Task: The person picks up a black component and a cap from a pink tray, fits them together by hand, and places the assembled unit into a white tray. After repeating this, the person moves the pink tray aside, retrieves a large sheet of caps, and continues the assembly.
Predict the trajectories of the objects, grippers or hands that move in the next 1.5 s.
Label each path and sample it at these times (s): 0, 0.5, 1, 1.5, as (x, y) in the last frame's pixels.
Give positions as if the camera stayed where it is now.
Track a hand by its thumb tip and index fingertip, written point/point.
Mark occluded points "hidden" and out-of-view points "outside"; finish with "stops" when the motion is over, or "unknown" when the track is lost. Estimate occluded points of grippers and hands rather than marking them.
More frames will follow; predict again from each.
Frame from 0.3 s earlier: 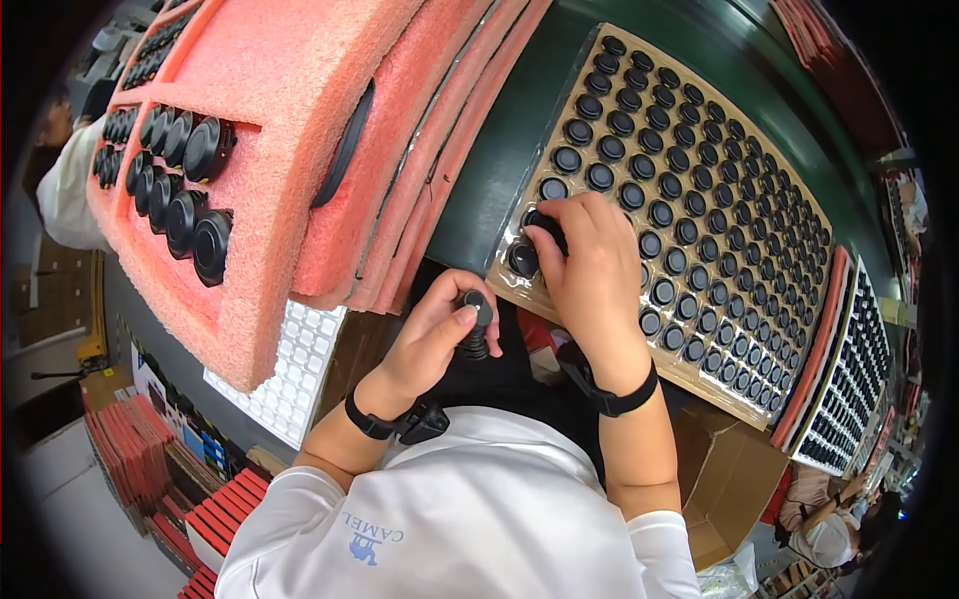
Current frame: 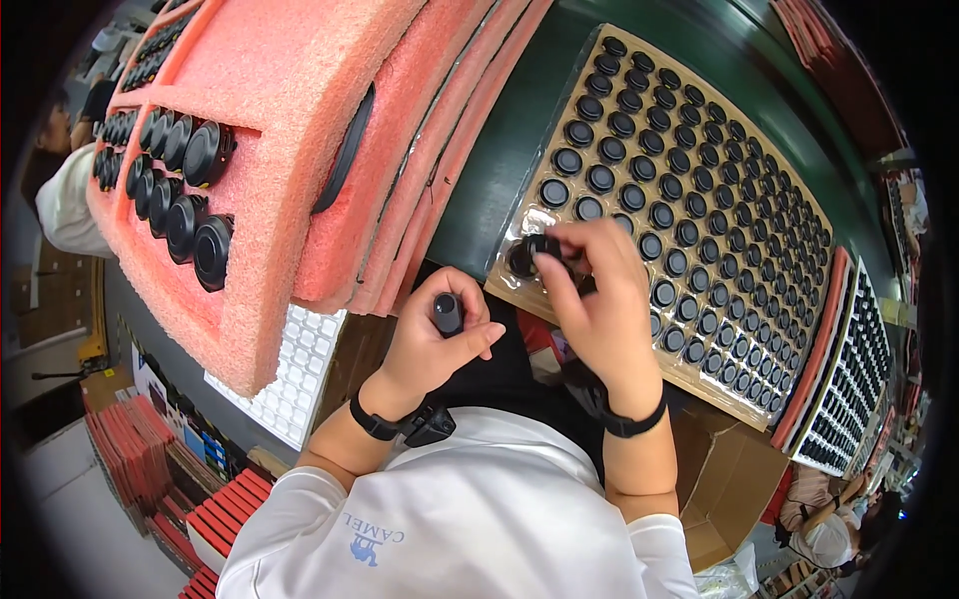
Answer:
black oblong component: (447, 313) (536, 361) (589, 369) (595, 379)
round black cap: (544, 247) (589, 359) (635, 383) (639, 389)
black oblong component with white logo: hidden hidden (676, 379) (694, 395)
left hand: (501, 337)/(489, 300) (586, 386)/(590, 333) (638, 403)/(634, 355) (633, 413)/(643, 368)
right hand: (550, 263)/(562, 241) (606, 363)/(608, 342) (708, 366)/(665, 355) (725, 389)/(687, 365)

